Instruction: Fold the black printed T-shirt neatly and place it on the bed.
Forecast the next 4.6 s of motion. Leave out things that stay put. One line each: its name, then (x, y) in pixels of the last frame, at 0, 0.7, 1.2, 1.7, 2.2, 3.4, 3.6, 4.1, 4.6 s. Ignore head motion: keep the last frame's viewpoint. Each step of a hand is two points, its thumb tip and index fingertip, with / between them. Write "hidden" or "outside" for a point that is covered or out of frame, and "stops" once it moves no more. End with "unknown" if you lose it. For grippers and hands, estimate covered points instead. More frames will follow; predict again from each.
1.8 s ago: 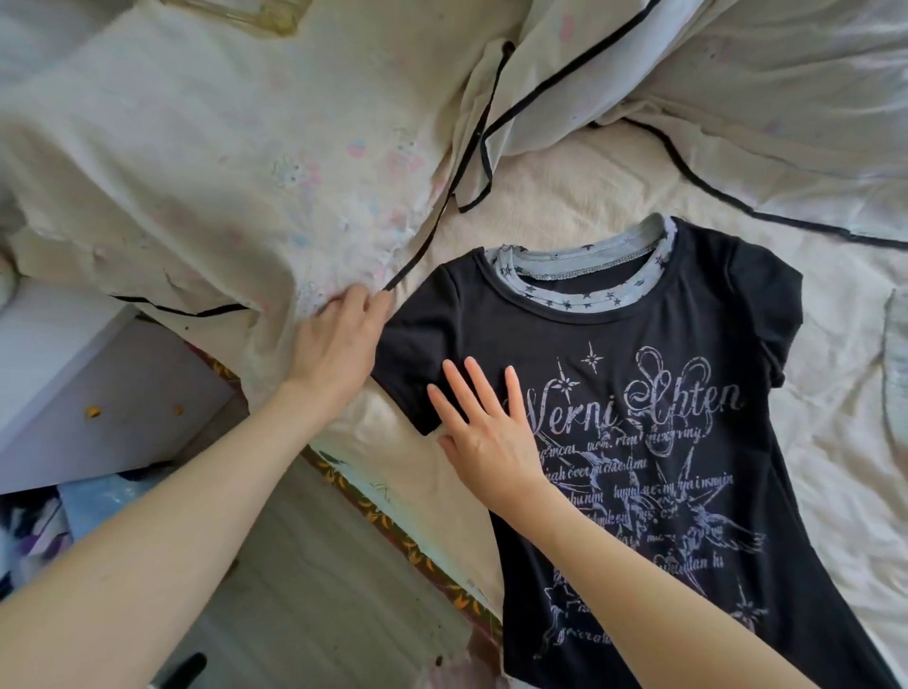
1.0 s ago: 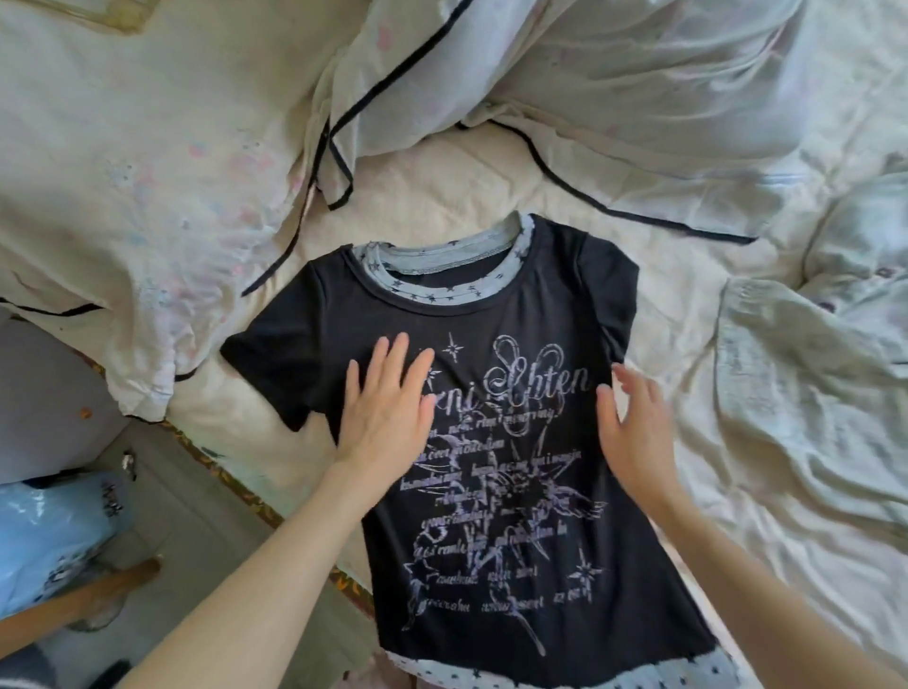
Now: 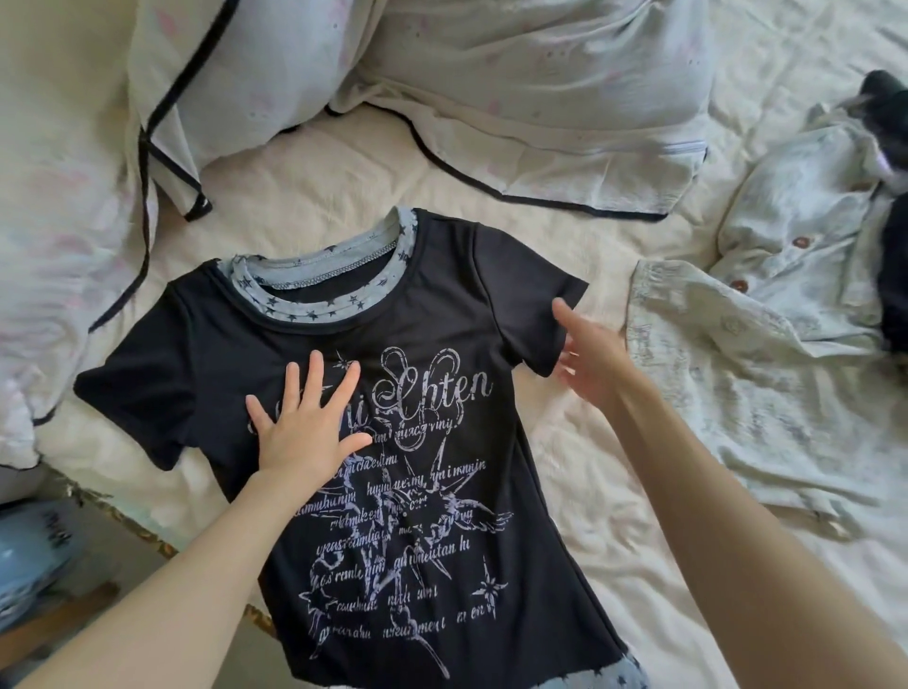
black printed T-shirt with star trim: (397, 462) (396, 465) (385, 459) (374, 501) (372, 559) (392, 473) (379, 472) (331, 493) (363, 487)
left hand: (372, 429)/(352, 356) (368, 424)/(339, 364) (271, 568)/(269, 562) (220, 667)/outside outside (127, 376)/(125, 383) (113, 387)/(108, 394) (251, 382)/(257, 371) (275, 452)/(236, 412)
right hand: (549, 302)/(548, 327) (568, 302)/(566, 326) (556, 527)/(557, 531) (595, 587)/(596, 608) (622, 660)/(634, 688) (212, 473)/(209, 421) (211, 470)/(208, 419) (343, 456)/(338, 407) (233, 331)/(247, 298)

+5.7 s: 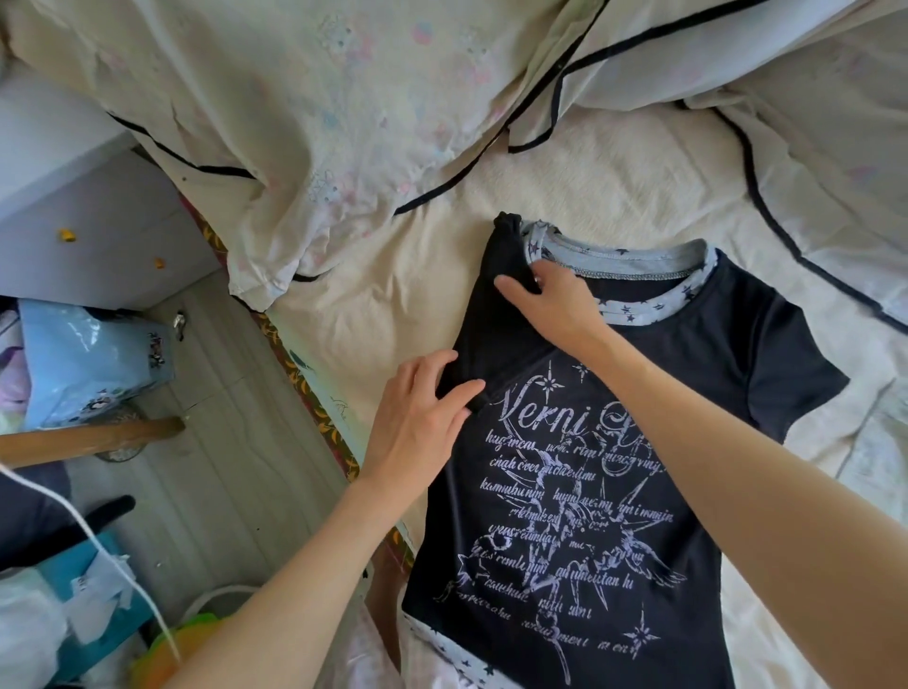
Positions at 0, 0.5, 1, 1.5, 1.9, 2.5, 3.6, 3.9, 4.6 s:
black printed T-shirt with star trim: (585, 469) (596, 472) (587, 472) (598, 468) (600, 468) (580, 457) (567, 445) (565, 448) (560, 460)
left hand: (454, 410)/(468, 381) (489, 400)/(488, 373) (503, 418)/(497, 359) (604, 428)/(632, 356) (600, 424)/(626, 353) (615, 353)/(617, 344) (693, 315)/(654, 304) (658, 333)/(634, 299) (444, 510)/(433, 501)
right hand: (499, 273)/(527, 296) (524, 283)/(535, 254) (523, 349)/(520, 303) (774, 427)/(802, 409) (784, 390)/(815, 424) (667, 449)/(678, 428) (662, 441)/(672, 403) (659, 454)/(678, 410) (675, 599)/(699, 566)

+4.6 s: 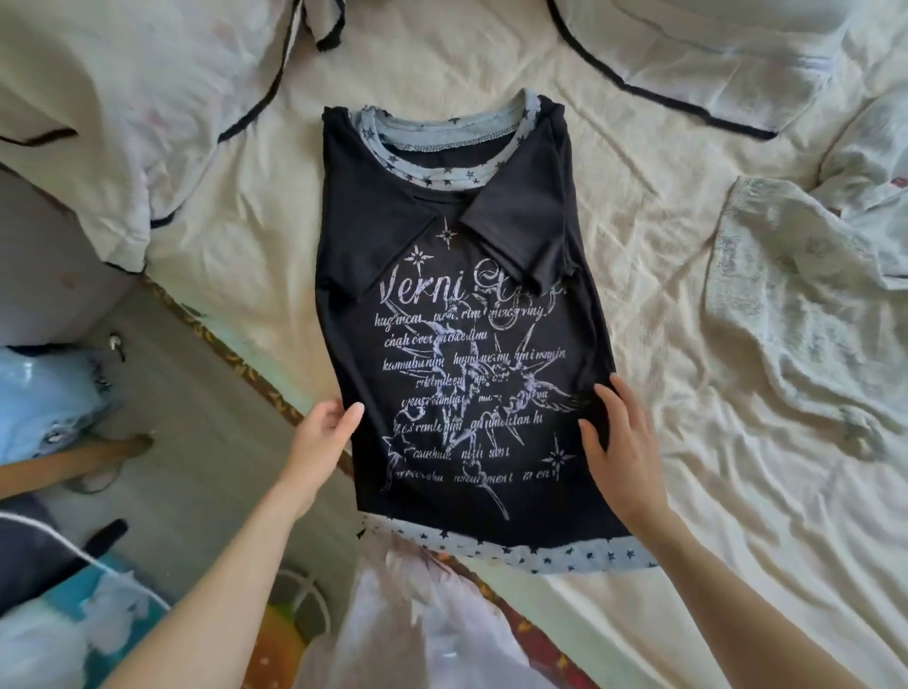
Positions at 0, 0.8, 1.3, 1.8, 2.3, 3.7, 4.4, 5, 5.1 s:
black printed T-shirt with star trim: (468, 341) (475, 382) (465, 266) (462, 251) (470, 248) (458, 230) (526, 230) (453, 298) (420, 304)
left hand: (361, 405)/(355, 404) (326, 536)/(330, 549) (306, 282)/(315, 293) (306, 301)/(350, 275) (274, 175)/(285, 181) (337, 225)/(337, 266) (481, 282)/(462, 286) (375, 328)/(381, 319) (312, 291)/(312, 280)
right hand: (585, 423)/(600, 389) (665, 518)/(669, 533) (659, 278)/(661, 278) (638, 270)/(621, 245) (659, 166)/(651, 149) (464, 258)/(462, 221) (610, 277)/(603, 295) (564, 354)/(562, 370) (587, 306)/(576, 325)

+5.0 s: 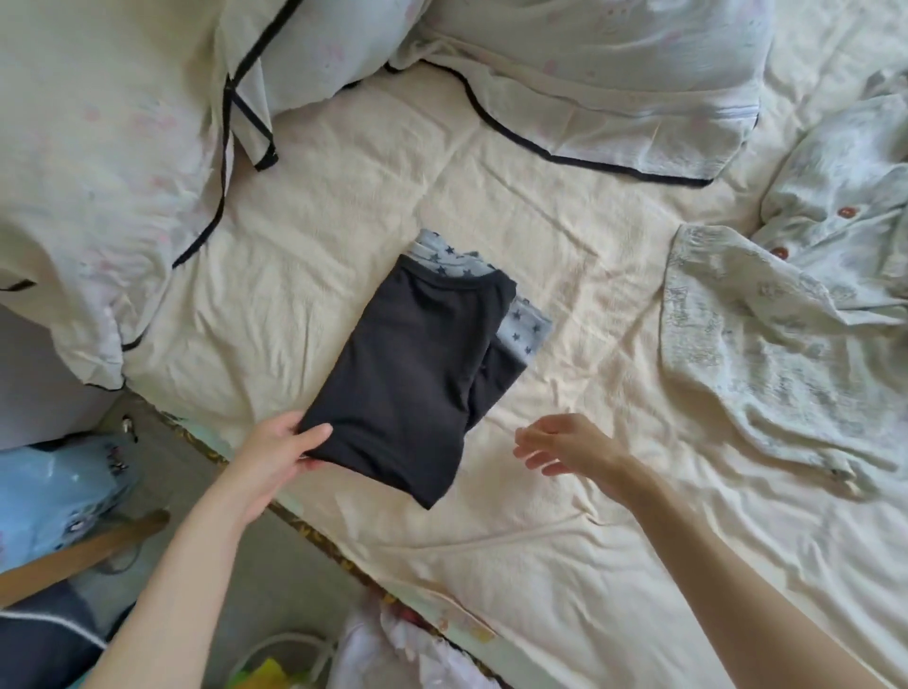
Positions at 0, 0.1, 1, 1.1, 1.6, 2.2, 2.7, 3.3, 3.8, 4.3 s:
black printed T-shirt with star trim: (418, 369) (390, 377) (388, 393) (391, 411) (454, 487) outside outside outside outside outside
left hand: (329, 425)/(337, 413) (266, 398)/(270, 384) (253, 438)/(249, 426) (247, 452)/(247, 440) (231, 611)/(243, 574) outside outside outside outside outside
right hand: (516, 431)/(516, 447) (533, 380)/(527, 398) (459, 345)/(460, 343) (467, 376)/(468, 371) (643, 653)/(643, 637) outside outside outside outside outside

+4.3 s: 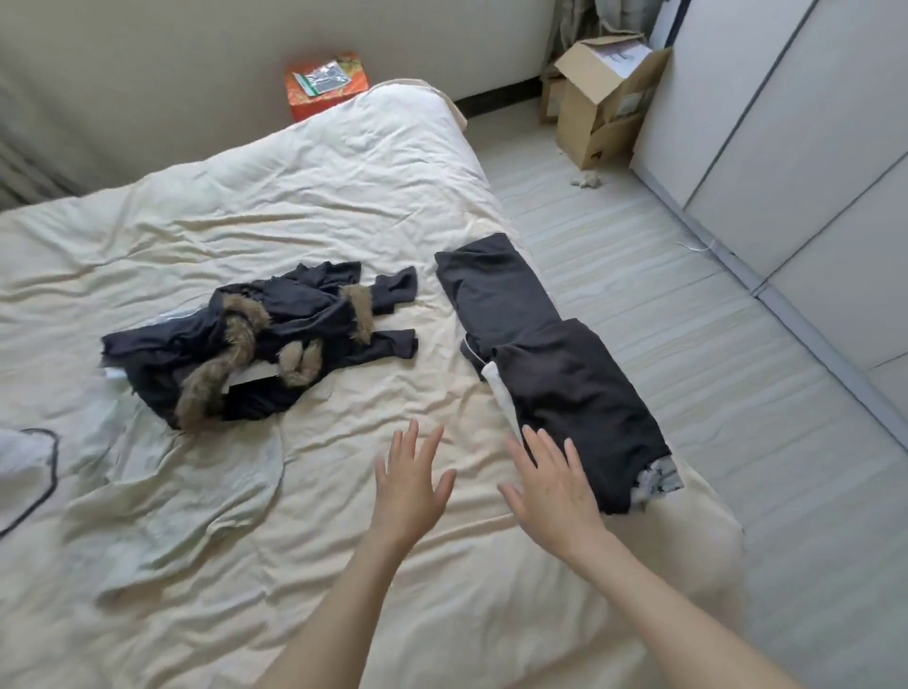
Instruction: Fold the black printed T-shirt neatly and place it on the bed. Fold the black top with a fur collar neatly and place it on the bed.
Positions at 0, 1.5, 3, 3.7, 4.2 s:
black top with fur collar: (255, 348) (226, 366) outside outside outside
left hand: (453, 466)/(439, 421) (179, 524)/(179, 506) outside unknown
right hand: (498, 477)/(505, 426) (186, 452)/(190, 457) outside outside outside

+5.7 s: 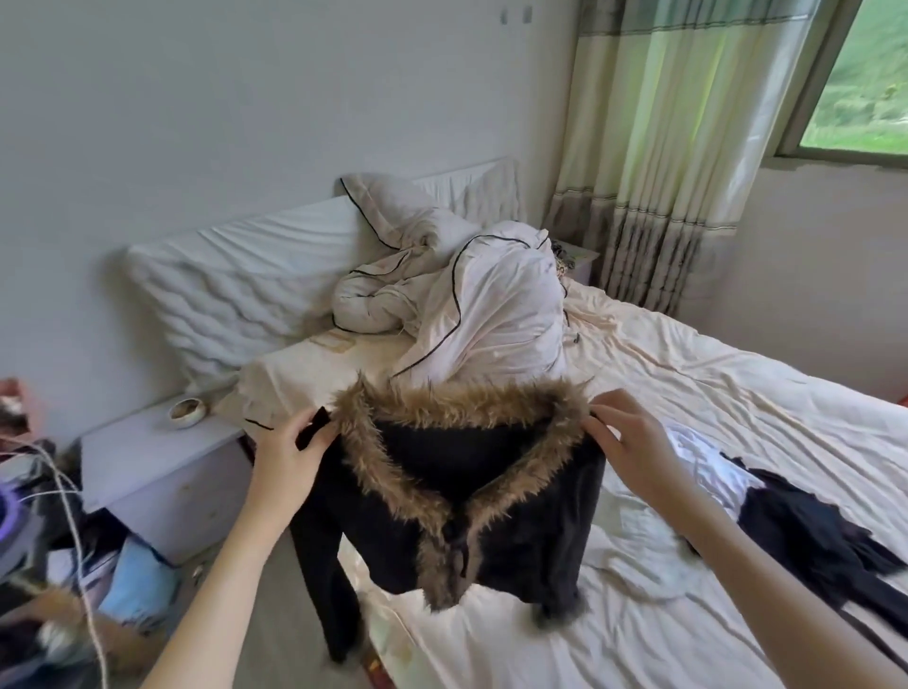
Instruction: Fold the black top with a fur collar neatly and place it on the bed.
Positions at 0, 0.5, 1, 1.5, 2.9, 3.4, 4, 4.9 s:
black top with fur collar: (454, 511) (443, 596) (424, 505) (436, 513) (427, 490) (424, 493) (425, 503) (422, 507)
left hand: (335, 420)/(338, 402) (301, 442)/(305, 423) (354, 410)/(352, 406) (373, 423)/(372, 422) (322, 470)/(318, 480) (288, 478)/(279, 486) (361, 527)/(366, 535) (368, 551)/(361, 559)
right hand: (584, 422)/(577, 433) (552, 422)/(553, 445) (477, 394)/(481, 404) (468, 411)/(471, 415) (378, 471)/(381, 455) (362, 486)/(366, 469) (469, 516)/(476, 512) (508, 538)/(504, 543)

